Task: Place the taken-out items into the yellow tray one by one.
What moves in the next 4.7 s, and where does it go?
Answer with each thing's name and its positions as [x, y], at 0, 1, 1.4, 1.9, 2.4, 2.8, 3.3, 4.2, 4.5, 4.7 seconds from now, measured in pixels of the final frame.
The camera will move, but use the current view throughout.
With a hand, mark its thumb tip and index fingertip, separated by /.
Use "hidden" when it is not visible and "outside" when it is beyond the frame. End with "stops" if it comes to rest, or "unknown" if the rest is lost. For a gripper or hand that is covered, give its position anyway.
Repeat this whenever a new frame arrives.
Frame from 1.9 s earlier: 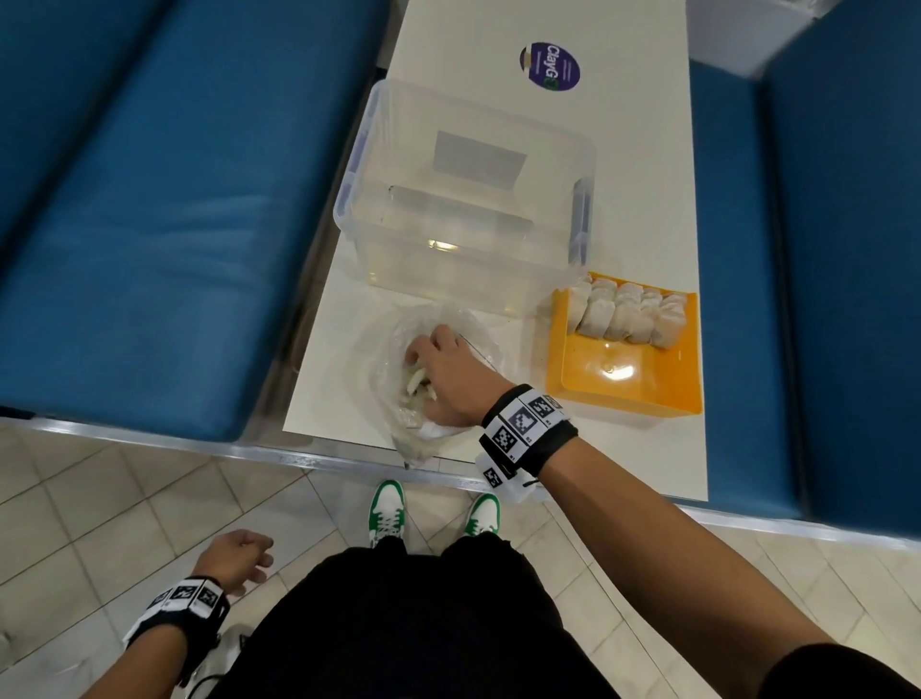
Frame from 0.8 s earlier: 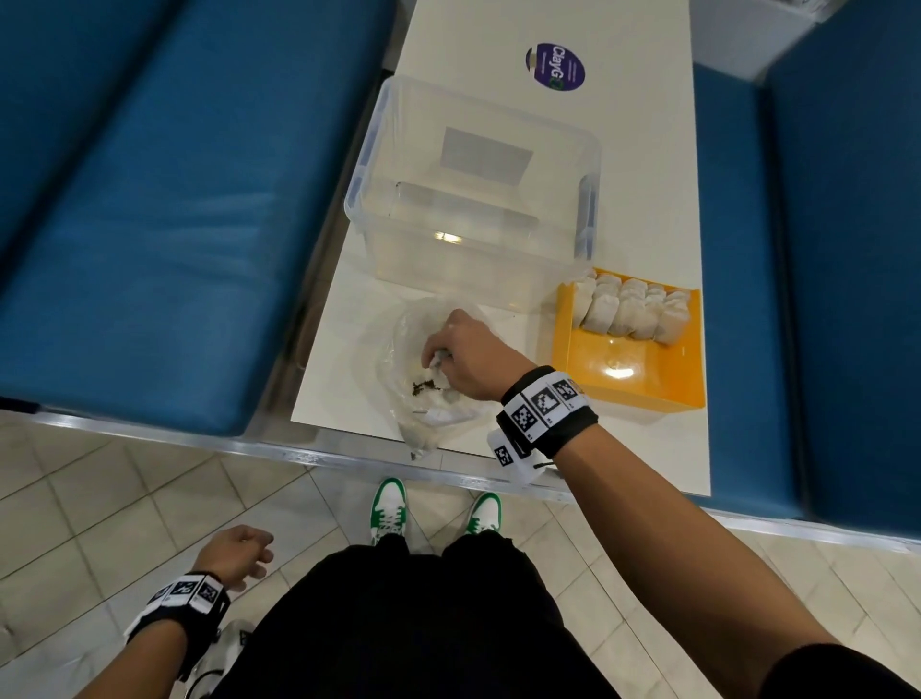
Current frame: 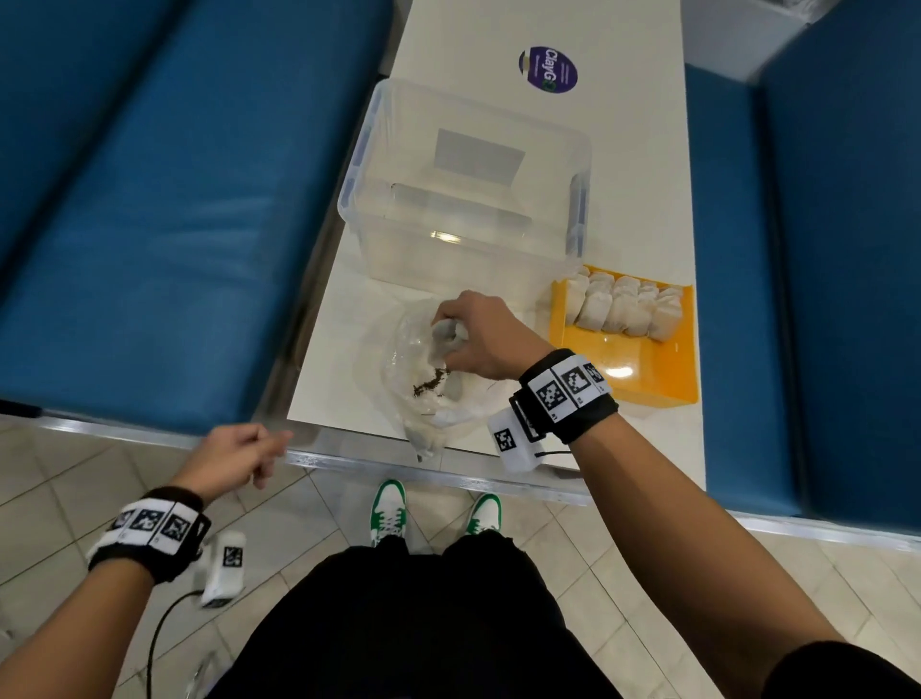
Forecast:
bunch of white tea bags: [448, 340] [441, 334] [454, 328] [467, 328] [468, 328] [470, 339] [464, 341] [540, 353] stops
white tea bag: hidden hidden hidden hidden hidden hidden [514, 300] [637, 279] [623, 317] [614, 333]
left hand: [291, 436]/[276, 461] [446, 319]/[471, 317] [459, 315]/[483, 307] [467, 301]/[495, 300] [474, 295]/[493, 294] [472, 316]/[493, 306] [479, 298]/[485, 318] [571, 308]/[561, 322] [562, 316]/[553, 331] [555, 313]/[550, 334]
right hand: [450, 347]/[444, 343] [461, 363]/[438, 289] [468, 330]/[455, 283] [500, 314]/[483, 295] [456, 334]/[461, 308] [465, 312]/[465, 306] [524, 272]/[521, 266] [634, 259]/[631, 256] [616, 305]/[619, 304] [607, 327]/[609, 325]

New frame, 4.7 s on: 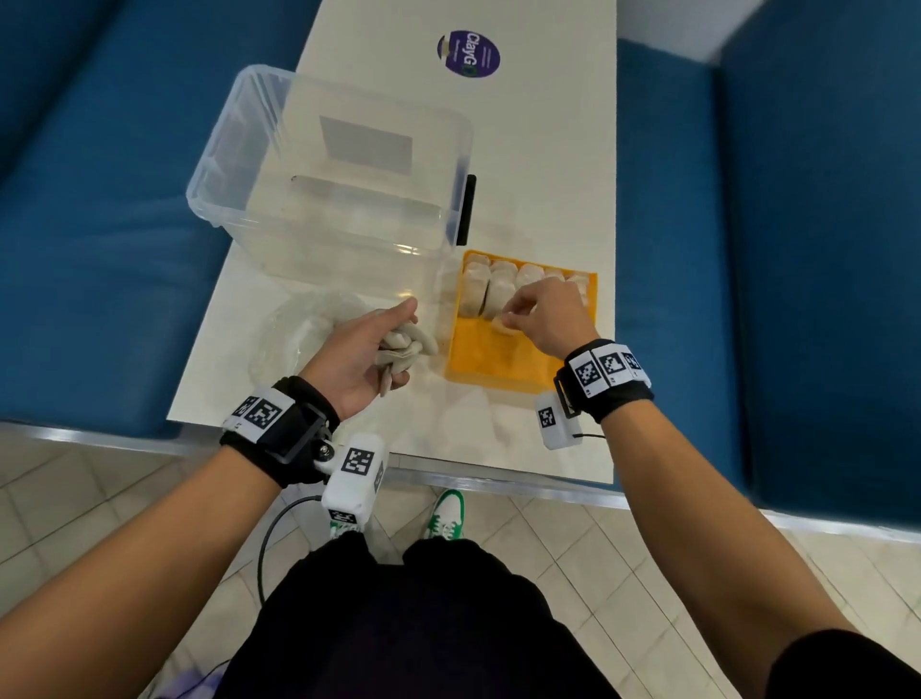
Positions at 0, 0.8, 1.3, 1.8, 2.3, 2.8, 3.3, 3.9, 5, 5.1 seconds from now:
bunch of white tea bags: [403, 350] [400, 336] [413, 336] [417, 330] [401, 346] [393, 350] [398, 352] [396, 360] [401, 345] [402, 350]
white tea bag: hidden hidden hidden hidden [430, 318] [419, 321] [412, 324] [447, 288] [429, 312] [429, 307]
left hand: [415, 304]/[412, 326] [410, 290]/[408, 315] [423, 313]/[422, 313] [434, 312]/[435, 307] [406, 333]/[404, 328] [393, 337]/[399, 333] [402, 305]/[417, 328] [423, 322]/[441, 324] [428, 308]/[426, 309] [429, 312]/[427, 310]
right hand: [504, 318]/[507, 315] [502, 290]/[505, 287] [518, 276]/[514, 275] [442, 314]/[453, 329] [453, 308]/[455, 321] [430, 306]/[435, 320] [420, 310]/[417, 316] [465, 277]/[456, 284] [443, 286]/[445, 287] [445, 280]/[444, 281]

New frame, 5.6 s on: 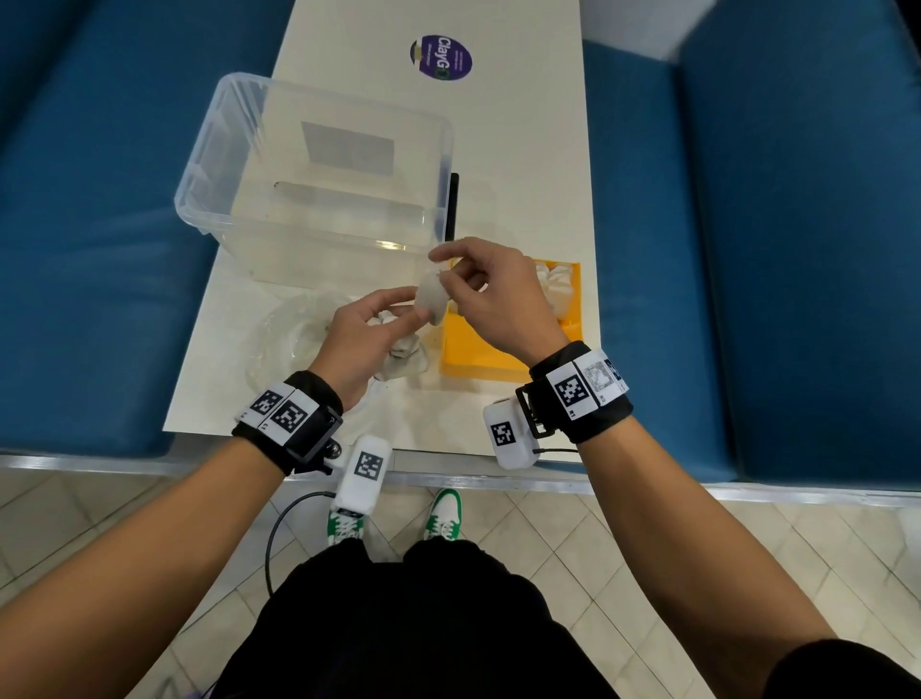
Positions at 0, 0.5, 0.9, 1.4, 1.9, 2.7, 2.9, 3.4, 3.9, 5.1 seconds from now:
bunch of white tea bags: [401, 349] [415, 354] [417, 354] [430, 357] [430, 353] [429, 354] [429, 344] [413, 353] [403, 359] [426, 363]
white tea bag: [432, 295] [431, 307] [441, 298] [517, 268] [516, 315] [514, 304] stops
white tea bag: hidden hidden hidden hidden hidden hidden hidden [432, 321] [433, 313] [548, 275]
left hand: [425, 308]/[421, 292] [445, 315]/[431, 310] [437, 312]/[440, 316] [455, 332]/[456, 331] [452, 332]/[454, 334] [444, 315]/[440, 329] [433, 322]/[441, 317] [412, 295]/[433, 324] [420, 327]/[427, 323] [429, 346]/[443, 340]
right hand: [447, 273]/[434, 260] [452, 291]/[434, 282] [452, 275]/[453, 281] [523, 253]/[520, 257] [524, 303]/[516, 306] [537, 267]/[528, 267] [503, 267]/[495, 264] [433, 317]/[434, 312] [430, 310]/[439, 304] [553, 257]/[551, 260]

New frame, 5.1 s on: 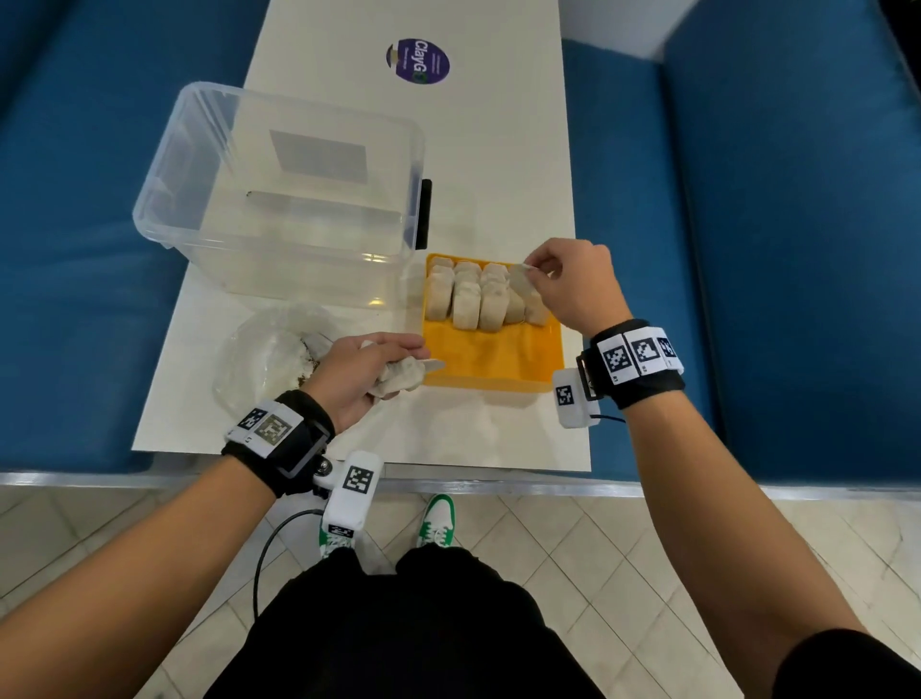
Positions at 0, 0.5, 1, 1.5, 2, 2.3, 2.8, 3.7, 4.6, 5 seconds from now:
bunch of white tea bags: [400, 375] [406, 365] [406, 362] [403, 361] [402, 360] [405, 350] [404, 355] [384, 382] [376, 371] [376, 370]
white tea bag: [522, 282] [515, 318] stops
white tea bag: hidden hidden hidden hidden hidden [432, 329] [425, 311] [522, 278] [535, 317] [532, 319]
left hand: [403, 357]/[417, 351] [409, 346]/[423, 339] [414, 343]/[424, 334] [410, 344]/[420, 333] [410, 341]/[411, 327] [419, 329]/[422, 320] [411, 305]/[423, 324] [406, 332]/[415, 350] [393, 320]/[402, 337] [394, 319]/[404, 335]
right hand: [527, 264]/[526, 267] [526, 296]/[518, 303] [540, 290]/[531, 295] [529, 289]/[527, 292] [529, 289]/[527, 289] [526, 268]/[522, 269] [428, 304]/[432, 300] [539, 260]/[530, 258] [559, 299]/[550, 295] [525, 299]/[532, 285]

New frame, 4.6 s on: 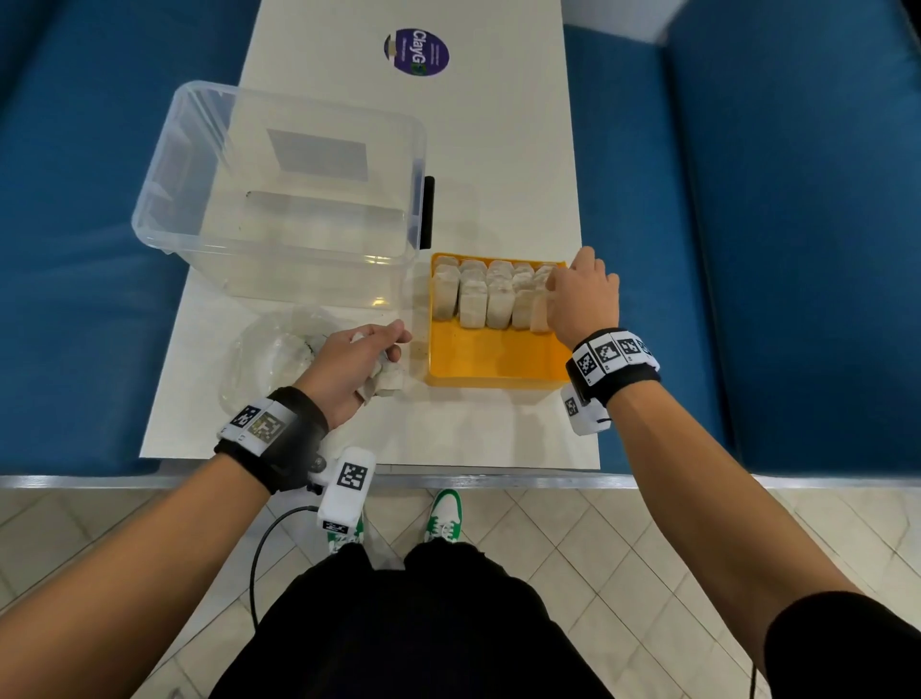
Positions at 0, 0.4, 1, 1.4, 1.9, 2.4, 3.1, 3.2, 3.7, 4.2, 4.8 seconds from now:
bunch of white tea bags: [383, 375] [383, 374] [384, 373] [386, 374] [385, 371] [399, 359] [373, 379] [373, 384] [375, 374] [376, 373] [377, 382]
white tea bag: hidden hidden hidden hidden hidden hidden [388, 336] [393, 329] [398, 316] [395, 318] [391, 324]
left hand: [398, 323]/[408, 339] [400, 321]/[410, 337] [396, 320]/[407, 336] [400, 322]/[410, 337] [398, 321]/[406, 338] [406, 328]/[414, 332] [411, 342]/[404, 343] [408, 340]/[401, 347] [398, 337]/[397, 328] [410, 336]/[398, 319] [403, 335]/[410, 336]
right hand: [566, 296]/[556, 292] [531, 296]/[538, 283] [527, 295]/[535, 285] [554, 307]/[551, 296] [562, 295]/[559, 293] [477, 293]/[473, 292] [399, 322]/[404, 324] [405, 312]/[411, 316] [405, 292]/[408, 295] [394, 297]/[410, 308] [416, 297]/[391, 291]

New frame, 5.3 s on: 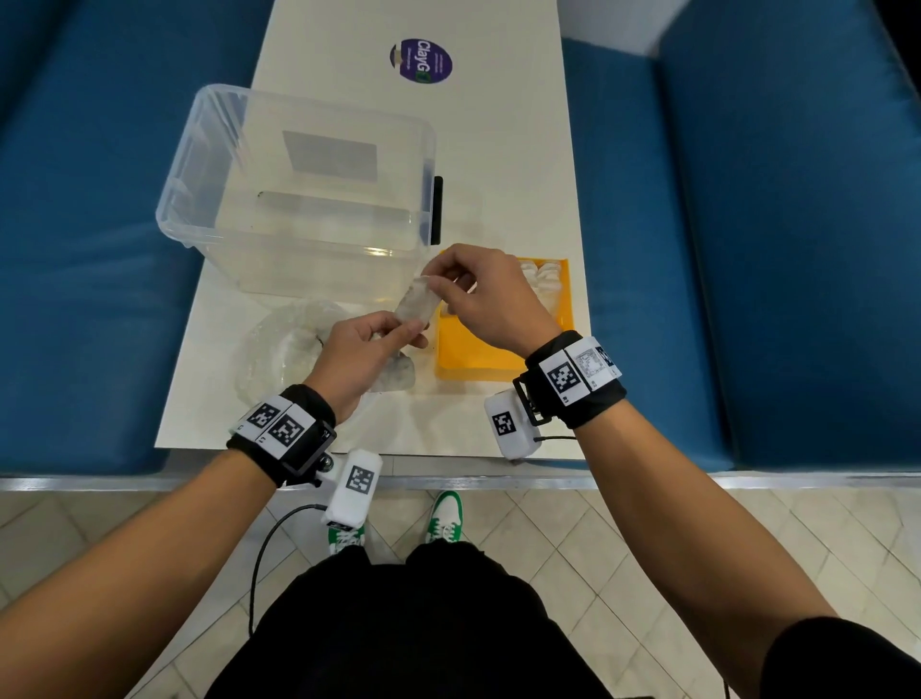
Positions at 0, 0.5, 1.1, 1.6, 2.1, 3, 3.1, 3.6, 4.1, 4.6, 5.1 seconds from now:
bunch of white tea bags: [394, 372] [389, 383] [377, 370] [386, 356] [390, 352] [389, 357] [391, 362] [395, 371] [400, 362] [396, 359] [393, 355]
white tea bag: [417, 303] [477, 310] [454, 310] stops
white tea bag: hidden hidden hidden hidden [415, 336] [417, 333] [419, 336] [427, 337] [463, 278] [480, 322] [480, 313]
left hand: [416, 320]/[419, 328] [407, 341]/[416, 343] [389, 343]/[397, 329] [381, 358]/[398, 333] [402, 322]/[405, 326] [413, 336]/[405, 329] [413, 339]/[406, 335] [430, 354]/[419, 352] [410, 356]/[419, 341] [397, 354]/[415, 337] [397, 349]/[411, 333]
right hand: [431, 278]/[429, 280] [471, 280]/[465, 281] [458, 294]/[454, 292] [474, 265]/[472, 265] [413, 347]/[410, 316] [416, 307]/[418, 310] [418, 314]/[422, 315] [431, 316]/[437, 318] [477, 267]/[475, 269] [487, 309]/[483, 307] [491, 294]/[484, 295]

